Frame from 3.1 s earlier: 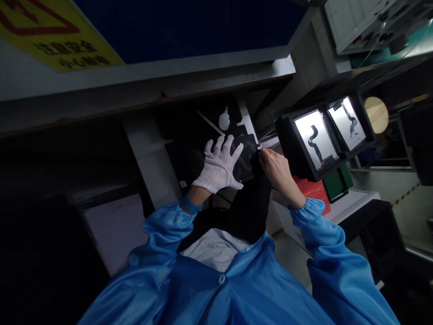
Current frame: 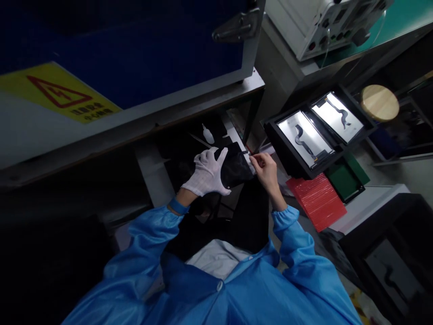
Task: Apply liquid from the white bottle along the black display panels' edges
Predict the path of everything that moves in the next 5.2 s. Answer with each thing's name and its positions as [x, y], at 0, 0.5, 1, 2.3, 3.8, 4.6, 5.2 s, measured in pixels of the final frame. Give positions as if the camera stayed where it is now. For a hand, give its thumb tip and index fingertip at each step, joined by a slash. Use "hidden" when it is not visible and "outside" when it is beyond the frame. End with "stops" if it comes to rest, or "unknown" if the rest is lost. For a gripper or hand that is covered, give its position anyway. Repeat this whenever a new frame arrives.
black display panel: [215, 172] [226, 203] [241, 268] [249, 267] [246, 262] stops
small metal blade: [250, 159] [249, 171] stops
left hand: [225, 191]/[223, 148] [236, 223]/[208, 176] [239, 254]/[236, 250] [252, 265]/[248, 259] [242, 254]/[243, 258] [235, 252]/[235, 258] [234, 256]/[233, 263]
right hand: [247, 157]/[247, 160] [241, 200]/[238, 204] [251, 269]/[250, 267] [247, 267]/[253, 269] [251, 258]/[250, 258] [258, 263]/[252, 258] [259, 265]/[251, 263]

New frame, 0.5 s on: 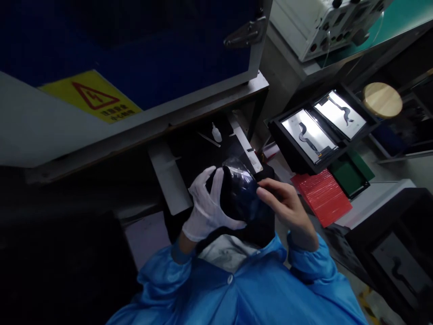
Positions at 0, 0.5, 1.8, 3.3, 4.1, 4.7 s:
black display panel: [237, 194] [252, 253] [259, 254] [256, 250] [254, 250] [254, 252]
left hand: [245, 215]/[219, 170] [250, 241]/[246, 239] [262, 253]/[257, 248] [252, 242]/[253, 247] [246, 241]/[246, 247] [245, 244]/[244, 251]
right hand: [252, 188]/[248, 195] [263, 251]/[261, 252] [258, 251]/[264, 256] [261, 244]/[259, 246] [268, 251]/[261, 247] [268, 252]/[261, 252]

